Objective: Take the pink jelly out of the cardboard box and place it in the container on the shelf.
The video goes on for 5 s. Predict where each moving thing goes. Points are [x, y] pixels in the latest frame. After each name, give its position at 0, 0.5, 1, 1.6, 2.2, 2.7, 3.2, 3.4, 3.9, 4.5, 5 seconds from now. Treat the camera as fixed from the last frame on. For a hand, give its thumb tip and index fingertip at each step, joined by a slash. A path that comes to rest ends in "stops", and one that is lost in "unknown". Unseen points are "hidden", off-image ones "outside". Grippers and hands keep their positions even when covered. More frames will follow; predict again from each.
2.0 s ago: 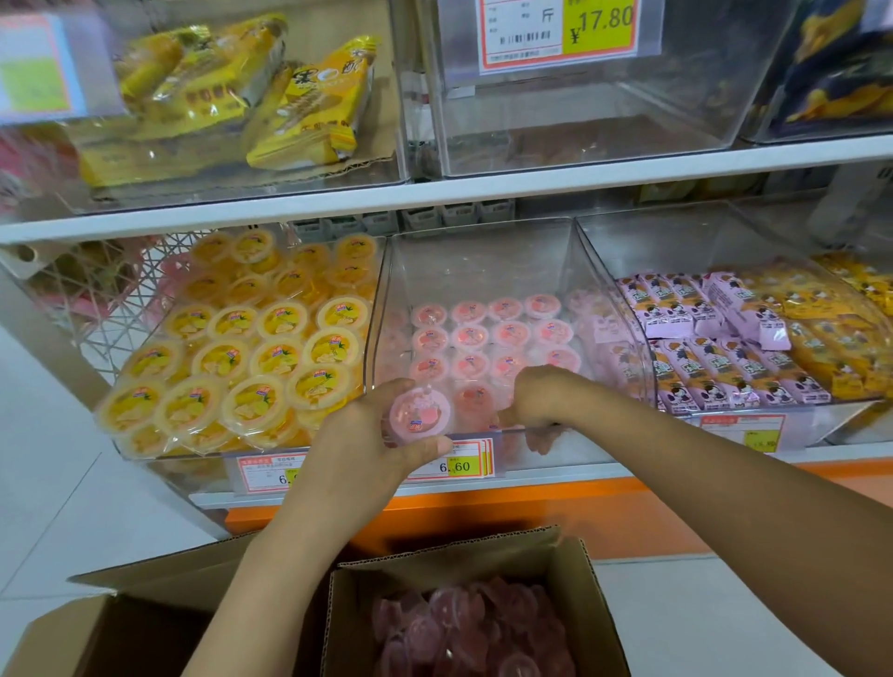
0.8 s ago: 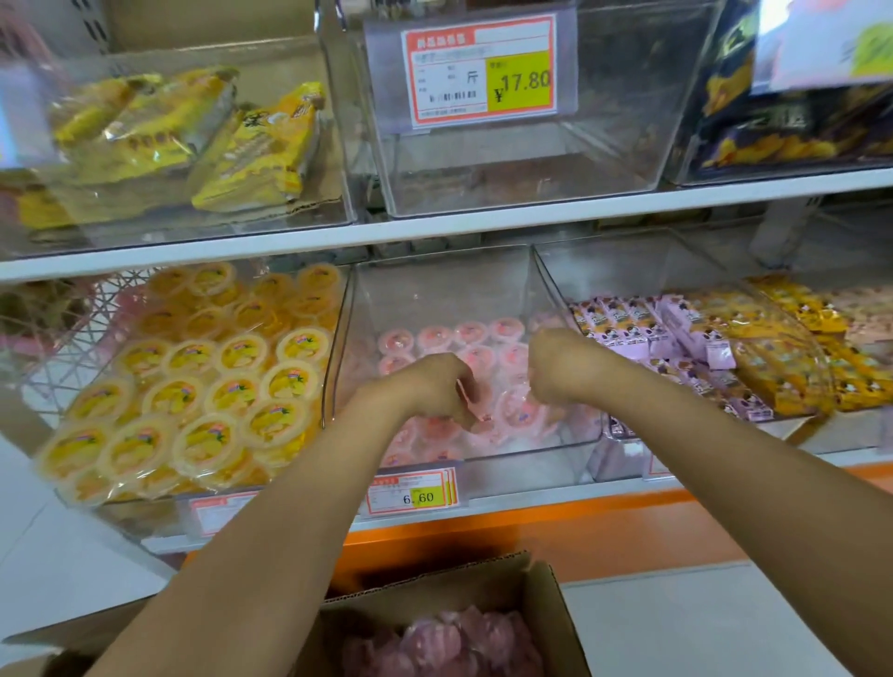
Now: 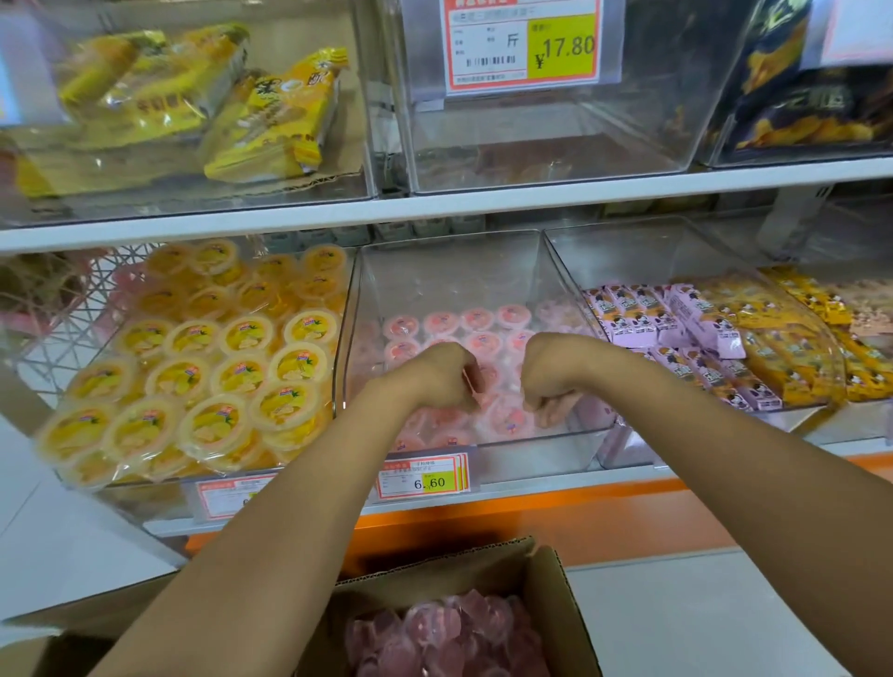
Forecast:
pink jelly cup: [477, 389] [495, 364] [517, 432] [502, 450] stops
pink jelly cup: hidden hidden hidden hidden hidden hidden outside [483, 673] [529, 612] [508, 415] [525, 355]
pink jelly cup: hidden hidden hidden hidden hidden hidden hidden hidden [457, 570] [426, 389] [461, 320]
left hand: [470, 404]/[478, 390] [482, 361]/[481, 365] [473, 426]/[487, 406] [489, 408]/[489, 404] [425, 636]/[419, 648] outside/[443, 642] [428, 642]/[435, 594] [438, 645]/[429, 640] [442, 587]/[459, 590] [418, 396]/[468, 389] [456, 324]/[488, 337]
right hand: [537, 406]/[535, 403] [498, 357]/[513, 352] [539, 418]/[532, 429] [510, 444]/[528, 441] [475, 650]/[490, 623] [476, 672]/[476, 642] [490, 646]/[489, 623] [500, 639]/[484, 641] [525, 483]/[509, 493] [529, 407]/[502, 371] [523, 345]/[517, 337]

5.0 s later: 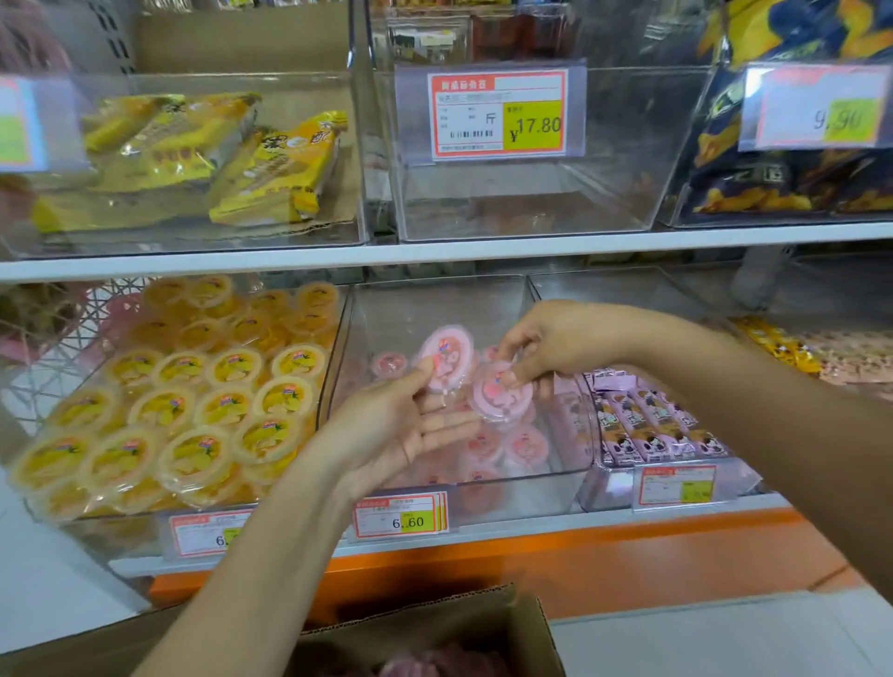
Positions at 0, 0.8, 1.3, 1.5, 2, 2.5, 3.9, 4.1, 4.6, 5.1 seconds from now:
pink jelly cup: [501, 394] [535, 462] [525, 477] [521, 484] [510, 501] stops
pink jelly cup: [446, 359] [467, 417] [456, 414] [458, 414] [441, 382] [389, 356] [386, 347] stops
pink jelly cup: hidden hidden hidden hidden hidden hidden hidden hidden [386, 665] [407, 482]
pink jelly cup: hidden hidden hidden hidden hidden hidden hidden hidden outside [478, 474]
left hand: [440, 363]/[470, 375] [450, 423]/[476, 468] [445, 417]/[465, 454] [445, 417]/[466, 453] [429, 385]/[437, 399] [408, 455]/[398, 449] outside/[367, 670] outside/[361, 660] [374, 672]/[389, 657] [401, 501]/[420, 485]
right hand: [504, 385]/[499, 376] [541, 442]/[543, 436] [538, 464]/[523, 456] [536, 462]/[527, 462] [457, 397]/[466, 388] [401, 368]/[402, 363] outside/[453, 665] outside/[439, 659] outside [476, 539]/[438, 456]

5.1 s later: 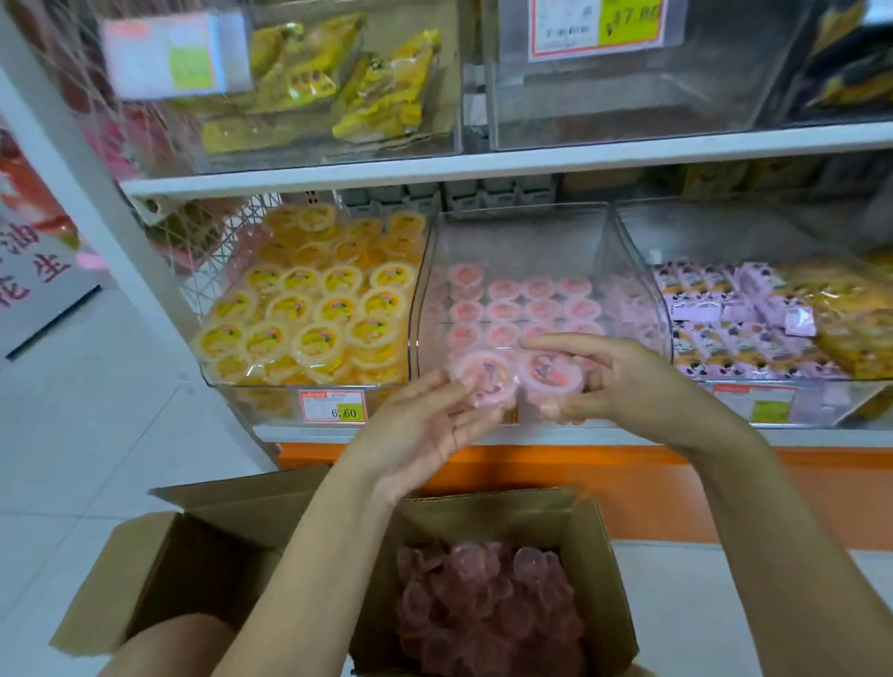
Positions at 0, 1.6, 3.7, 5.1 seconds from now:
pink jelly cup: [484, 380] [499, 279] stops
pink jelly cup: [548, 374] [538, 276] stops
pink jelly cup: hidden hidden [478, 587] [500, 330]
pink jelly cup: hidden hidden [510, 562] [547, 303]
left hand: [482, 379]/[497, 375] [493, 290]/[494, 294] [472, 612]/[481, 608] [488, 338]/[489, 337]
right hand: [544, 418]/[515, 350] [548, 285]/[549, 283] [506, 574]/[506, 584] [546, 319]/[562, 295]

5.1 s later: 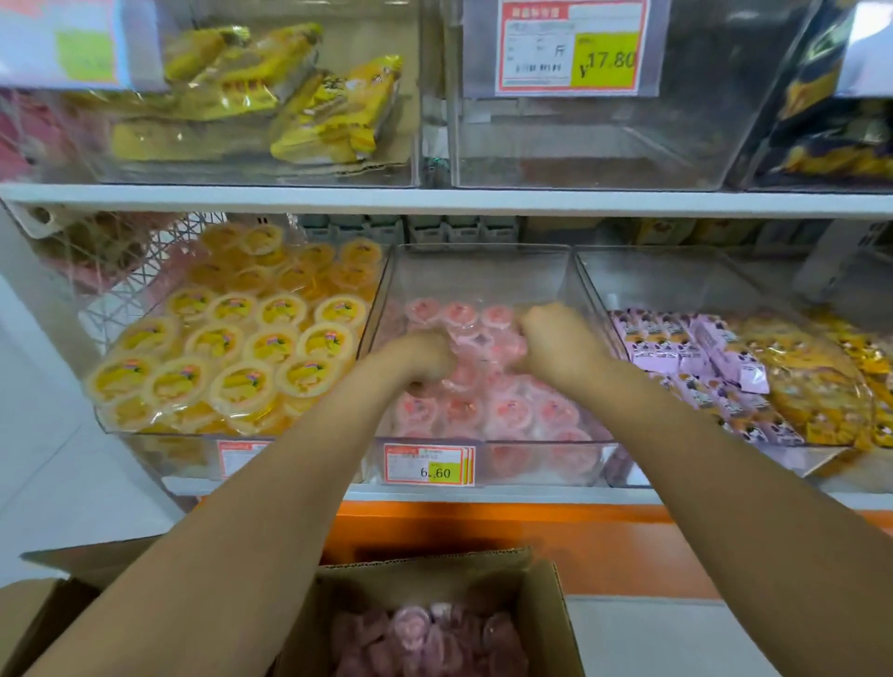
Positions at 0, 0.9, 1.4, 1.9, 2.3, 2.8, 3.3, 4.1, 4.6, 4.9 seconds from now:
pink jelly cup: [458, 374] [442, 348] [432, 345] [423, 342] [422, 338] stops
pink jelly cup: [508, 348] [499, 345] [528, 329] [539, 325] [538, 316] stops
pink jelly cup: hidden hidden hidden hidden hidden hidden hidden [375, 667] [421, 545] [454, 379]
pink jelly cup: hidden hidden hidden hidden hidden hidden hidden [443, 652] [518, 572] [533, 381]
left hand: [444, 382]/[445, 380] [452, 365]/[460, 380] unknown
right hand: [506, 365]/[524, 340] [520, 331]/[524, 344] [507, 346]/[512, 341] [521, 345]/[553, 349] [517, 324]/[540, 314] [494, 382]/[500, 379] [454, 667]/[458, 638] [452, 640]/[447, 643] [530, 578]/[501, 540] [558, 392]/[549, 365]

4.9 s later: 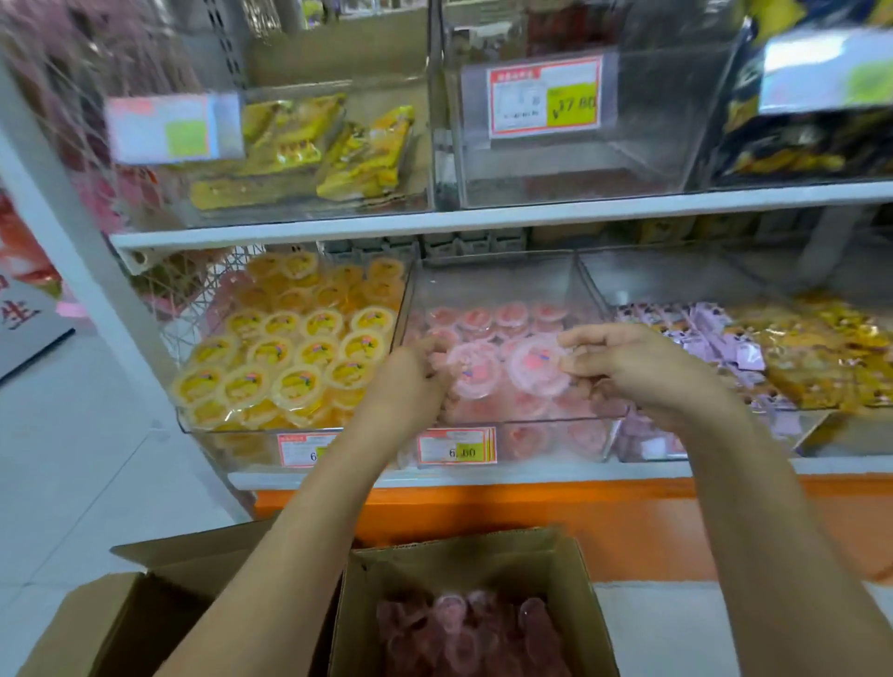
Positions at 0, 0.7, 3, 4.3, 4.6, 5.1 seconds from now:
pink jelly cup: [473, 370] [482, 362] [478, 341] stops
pink jelly cup: [540, 364] [520, 349] [521, 340] [516, 335] stops
left hand: [454, 369]/[454, 353] [455, 334]/[493, 341] [459, 343]/[468, 357] [459, 514]/[433, 547] [437, 607]/[433, 624] unknown
right hand: [563, 372]/[553, 350] [536, 347]/[537, 346] [538, 321]/[530, 314] [478, 531]/[488, 515] [486, 630]/[495, 635] unknown

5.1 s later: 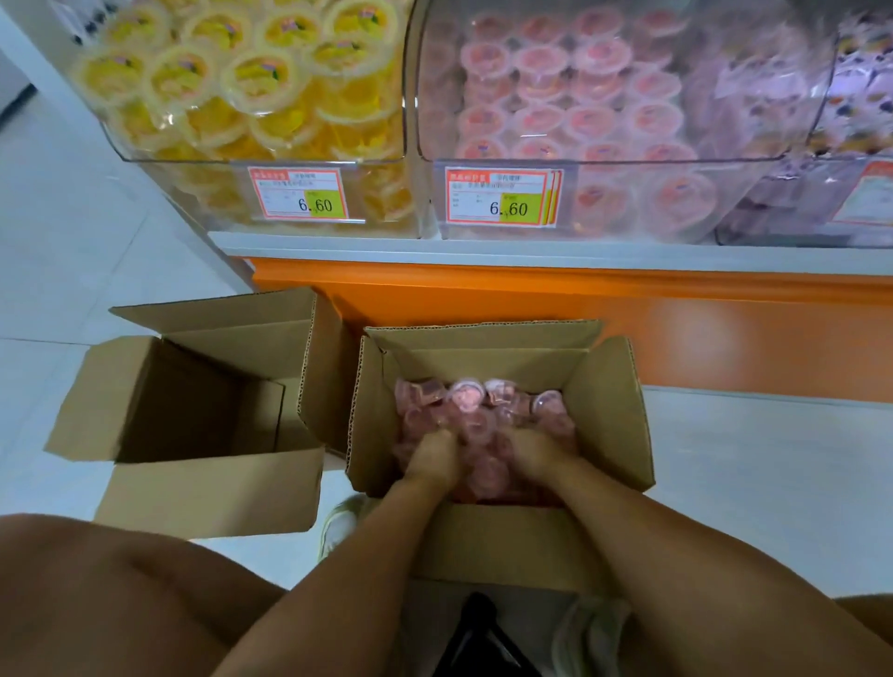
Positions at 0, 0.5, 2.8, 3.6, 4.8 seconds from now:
pink jelly cup: hidden [470, 428] [482, 130] [475, 124] [484, 117]
pink jelly cup: hidden [505, 403] [645, 100] [637, 85] [664, 66]

